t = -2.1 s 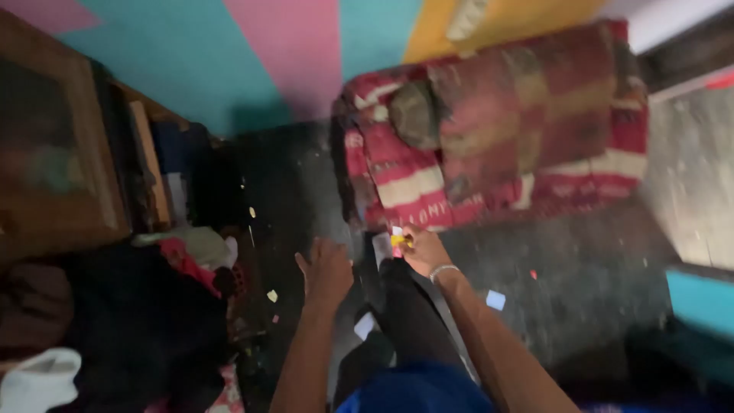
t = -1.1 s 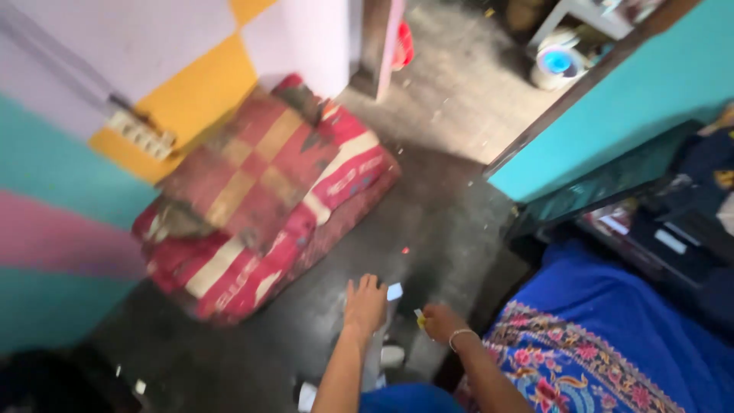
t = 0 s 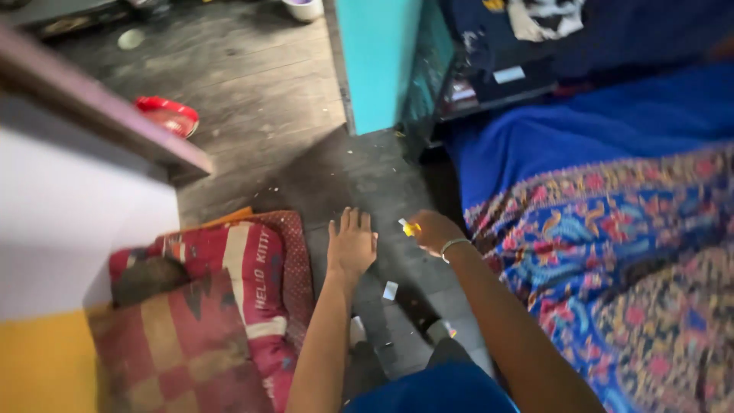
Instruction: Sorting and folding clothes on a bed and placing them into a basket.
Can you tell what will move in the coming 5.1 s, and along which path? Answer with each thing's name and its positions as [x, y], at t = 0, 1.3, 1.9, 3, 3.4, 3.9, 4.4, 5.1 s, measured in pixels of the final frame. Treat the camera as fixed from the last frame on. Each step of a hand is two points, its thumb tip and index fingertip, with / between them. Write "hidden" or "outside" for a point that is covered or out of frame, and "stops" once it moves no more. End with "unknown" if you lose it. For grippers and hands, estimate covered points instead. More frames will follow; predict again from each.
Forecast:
small yellow plastic item: [411, 229] [391, 247] stops
left hand: [376, 235]/[366, 213] [452, 301]/[458, 272] [455, 381]/[478, 379] outside outside outside outside outside
right hand: [416, 231]/[412, 227] [454, 275]/[440, 256] [469, 382]/[471, 365] outside outside outside outside outside

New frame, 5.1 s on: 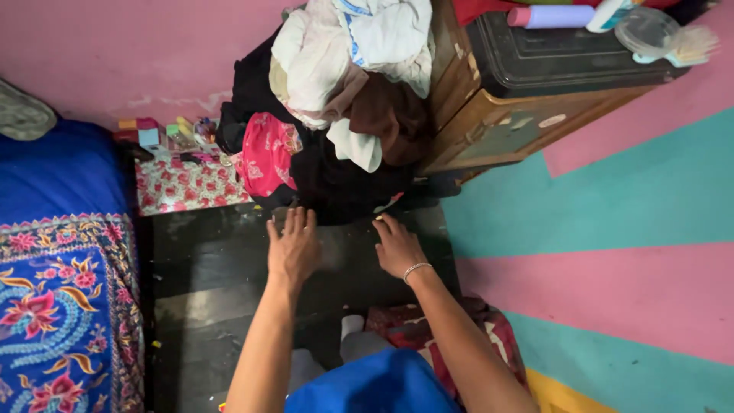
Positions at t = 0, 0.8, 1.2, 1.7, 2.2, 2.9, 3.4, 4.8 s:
left hand: [317, 242]/[308, 209] [32, 404]/outside outside outside outside outside outside [260, 180]/[281, 155]
right hand: [380, 246]/[378, 222] [135, 335]/[102, 307] [60, 399]/[5, 393] outside outside outside outside [294, 243]/[314, 220]

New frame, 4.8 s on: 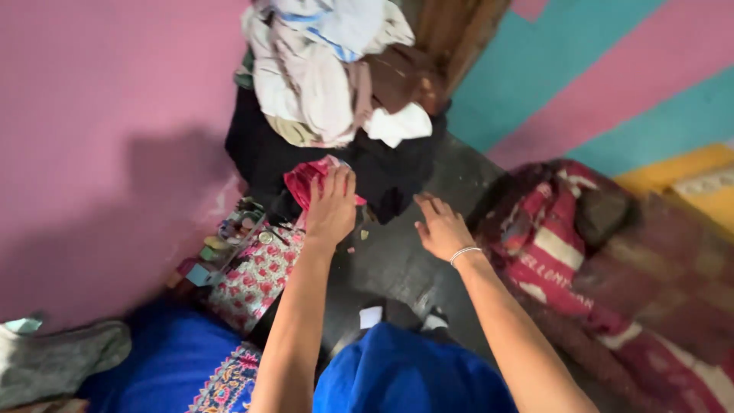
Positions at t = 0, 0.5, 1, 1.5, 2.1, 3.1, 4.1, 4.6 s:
bundle of white and pastel clothes: [327, 69] [327, 69] [317, 59] [321, 61] [323, 95] [337, 105] [266, 191] [210, 386]
left hand: [350, 203]/[349, 172] [353, 108]/[326, 41] [344, 96]/[317, 56] [364, 100]/[329, 68] [368, 121]/[360, 104] [342, 127]/[300, 132] [272, 242]/[268, 238] outside
right hand: [420, 223]/[418, 194] [382, 119]/[398, 60] [389, 114]/[386, 81] [343, 2]/outside [376, 108]/[358, 89] [362, 72]/[363, 49] [234, 219]/[212, 181] outside

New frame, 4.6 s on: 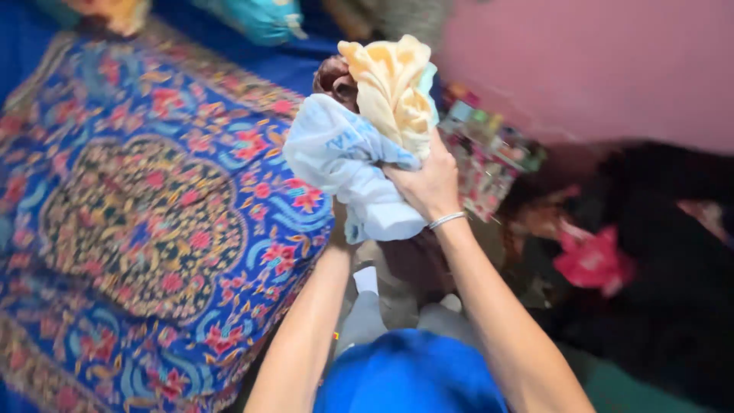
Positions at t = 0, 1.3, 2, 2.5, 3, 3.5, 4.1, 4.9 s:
bundle of white and pastel clothes: [361, 138] [262, 179] stops
bundle of black and pink clothes: [654, 247] [654, 247] [654, 247] [604, 257] [615, 268] [598, 268] [603, 258] [642, 256]
left hand: [335, 175]/[339, 175] [485, 188]/[492, 149] [667, 307]/[724, 266] [716, 278]/[723, 271] outside outside outside outside
right hand: [382, 163]/[413, 115] [490, 178]/[500, 150] outside outside outside [703, 325]/[714, 325] [696, 325]/[720, 319] outside

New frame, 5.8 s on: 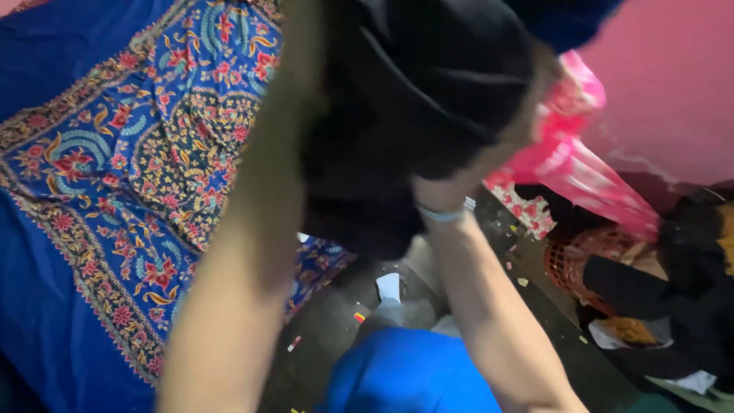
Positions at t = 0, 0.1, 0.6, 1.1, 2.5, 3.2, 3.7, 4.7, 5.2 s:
bundle of black and pink clothes: [430, 115] [370, 112] [310, 143] stops
left hand: [376, 17]/[375, 31] [342, 16]/[326, 22] [320, 133]/[287, 94] [536, 162]/[541, 129] [707, 314]/outside outside outside outside outside
right hand: [438, 89]/[526, 50] [367, 74]/[460, 30] [340, 125]/[361, 100] [533, 168]/[539, 157] outside [690, 343]/[686, 337] outside outside outside

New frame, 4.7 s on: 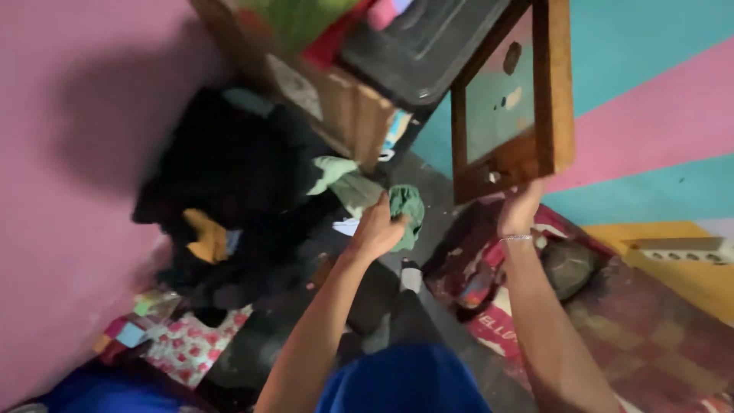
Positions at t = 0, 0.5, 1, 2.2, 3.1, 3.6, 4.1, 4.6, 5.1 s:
dark green garment: [405, 215] [502, 93] hidden hidden hidden hidden hidden hidden hidden
wooden cabinet door with glass panel: [508, 98] [542, 83] [542, 83] [460, 68] [402, 138] [402, 138] hidden hidden hidden
heap of black and mustard clothes: [235, 195] [235, 195] [235, 195] [235, 195] [235, 195] [235, 195] [238, 189] [251, 184] [219, 192]
left hand: [404, 212]/[386, 185] [462, 135]/[437, 137] [438, 108]/[423, 103] [413, 189]/[384, 185] [338, 187]/[310, 168] [229, 237]/[188, 219] [237, 265]/[216, 308] [254, 252]/[254, 283] [222, 226]/[225, 248]
right hand: [540, 169]/[526, 160] [469, 179]/[452, 179] [445, 44]/[423, 47] [438, 163]/[429, 159] [368, 197]/[369, 196] [231, 189]/[230, 152] [235, 153]/[216, 79] [258, 150]/[256, 109] [252, 207]/[251, 169]

